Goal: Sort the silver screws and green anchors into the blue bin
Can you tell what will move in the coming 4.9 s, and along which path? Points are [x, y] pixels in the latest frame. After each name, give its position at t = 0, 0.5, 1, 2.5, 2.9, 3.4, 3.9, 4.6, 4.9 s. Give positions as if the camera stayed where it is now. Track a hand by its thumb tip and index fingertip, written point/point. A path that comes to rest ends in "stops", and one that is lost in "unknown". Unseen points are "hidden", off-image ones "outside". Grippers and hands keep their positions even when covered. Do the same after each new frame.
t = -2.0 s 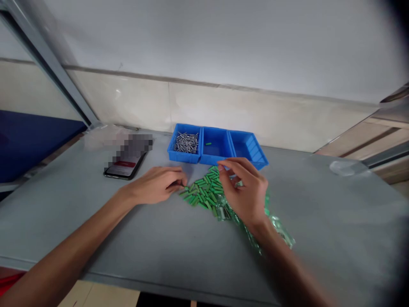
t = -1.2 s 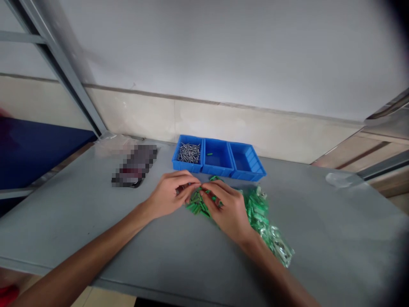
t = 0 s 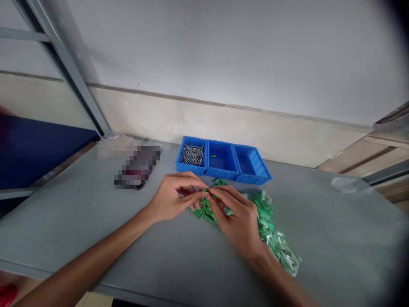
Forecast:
green plastic wall anchor: [205, 190] [203, 190] [203, 190] [222, 159] stops
green plastic wall anchor: hidden hidden hidden hidden hidden [185, 202] [186, 195] [204, 193] [206, 194]
left hand: [208, 195]/[210, 193] [206, 195]/[208, 192] [205, 194]/[209, 190] [194, 208]/[193, 205] [189, 205]/[194, 205] [187, 204]/[188, 207] [187, 195]/[194, 198] [204, 195]/[208, 193] [205, 193]/[208, 194]
right hand: [213, 197]/[206, 194] [212, 197]/[205, 196] [213, 197]/[207, 194] [238, 180]/[235, 173] [228, 185]/[223, 182] [227, 188]/[221, 186] [222, 191]/[216, 190] [212, 199]/[204, 195] [214, 199]/[205, 194]

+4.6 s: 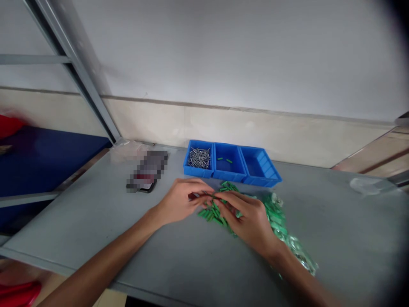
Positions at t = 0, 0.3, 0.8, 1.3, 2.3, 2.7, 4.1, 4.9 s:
green plastic wall anchor: [213, 196] [215, 197] [216, 193] [214, 195] [213, 197] [214, 199] [226, 155] [226, 155]
left hand: [213, 197]/[217, 196] [213, 196]/[217, 197] [212, 195]/[214, 197] [212, 198]/[214, 199] [214, 200]/[214, 203] [214, 199]/[218, 205] [198, 202]/[197, 204] [190, 201]/[199, 200]
right hand: [221, 202]/[213, 197] [222, 201]/[213, 196] [224, 199]/[216, 192] [223, 200]/[215, 192] [221, 203]/[213, 196] [220, 204]/[212, 197] [242, 186]/[234, 184] [239, 189]/[230, 187]

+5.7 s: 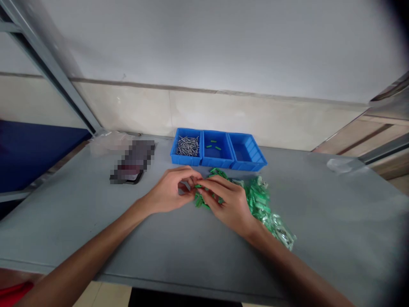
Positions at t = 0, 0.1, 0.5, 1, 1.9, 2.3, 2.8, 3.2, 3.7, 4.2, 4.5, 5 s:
green plastic wall anchor: [198, 186] [199, 186] [202, 184] [202, 179] [202, 182] [202, 184] [229, 138] [217, 146] stops
green plastic wall anchor: hidden hidden hidden hidden hidden hidden hidden [193, 192] [188, 188] [186, 190] [188, 188] [193, 183]
left hand: [193, 191]/[203, 185] [194, 190]/[203, 185] [201, 187]/[202, 189] [199, 183]/[197, 184] [199, 184]/[205, 185] [200, 185]/[204, 189] [198, 190]/[199, 188] [194, 194]/[193, 192] [188, 188]/[186, 190] [187, 189]/[188, 189] [192, 188]/[192, 189] [191, 185]/[191, 186]
right hand: [205, 190]/[196, 186] [206, 189]/[197, 186] [207, 187]/[201, 181] [209, 185]/[203, 179] [207, 187]/[201, 182] [206, 188]/[199, 183] [240, 150]/[233, 136] [243, 157]/[239, 147] [230, 164]/[222, 159] [224, 168]/[216, 163] [221, 170]/[213, 166] [219, 172]/[209, 169]

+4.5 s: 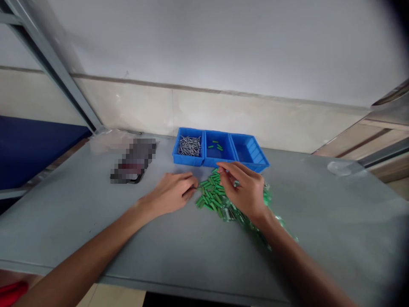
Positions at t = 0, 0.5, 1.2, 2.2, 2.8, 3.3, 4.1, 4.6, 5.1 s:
green plastic wall anchor: [191, 188] [196, 184] [205, 177] [203, 180] [203, 185] [213, 144] stops
green plastic wall anchor: hidden hidden hidden [184, 193] [186, 192] [188, 191] [190, 188] [193, 180] [196, 180]
left hand: [194, 188]/[194, 190] [193, 185]/[193, 186] [203, 178]/[206, 177] [204, 182]/[202, 183] [203, 189]/[202, 186] [189, 197]/[182, 197] [187, 191]/[191, 190] [190, 182]/[196, 182] [192, 183]/[199, 180]
right hand: [224, 171]/[216, 166] [222, 173]/[212, 169] [211, 180]/[207, 175] [210, 182]/[206, 179] [211, 183]/[205, 180] [231, 158]/[230, 149] [208, 182]/[202, 180] [204, 184]/[196, 180] [204, 184]/[198, 180]

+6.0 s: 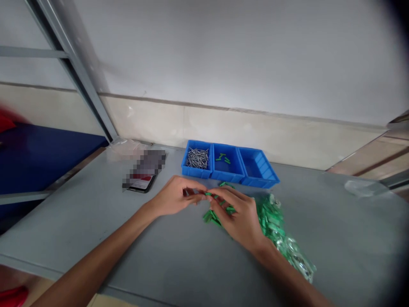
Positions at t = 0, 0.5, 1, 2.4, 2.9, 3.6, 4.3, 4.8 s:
green plastic wall anchor: [208, 194] [208, 196] [208, 197] [241, 155] hidden hidden hidden hidden
green plastic wall anchor: hidden hidden hidden hidden [206, 215] [210, 197] stops
left hand: [208, 197]/[210, 197] [208, 199]/[208, 201] [206, 199]/[207, 202] [220, 219]/[209, 210] [208, 220]/[202, 218] [209, 200]/[209, 200] [209, 196]/[213, 196] [208, 196]/[211, 197]
right hand: [214, 198]/[207, 195] [214, 200]/[207, 196] [213, 201]/[206, 197] [252, 166]/[251, 156] [244, 176]/[241, 176] [221, 193]/[215, 191] [218, 198]/[211, 193] [217, 199]/[211, 195]

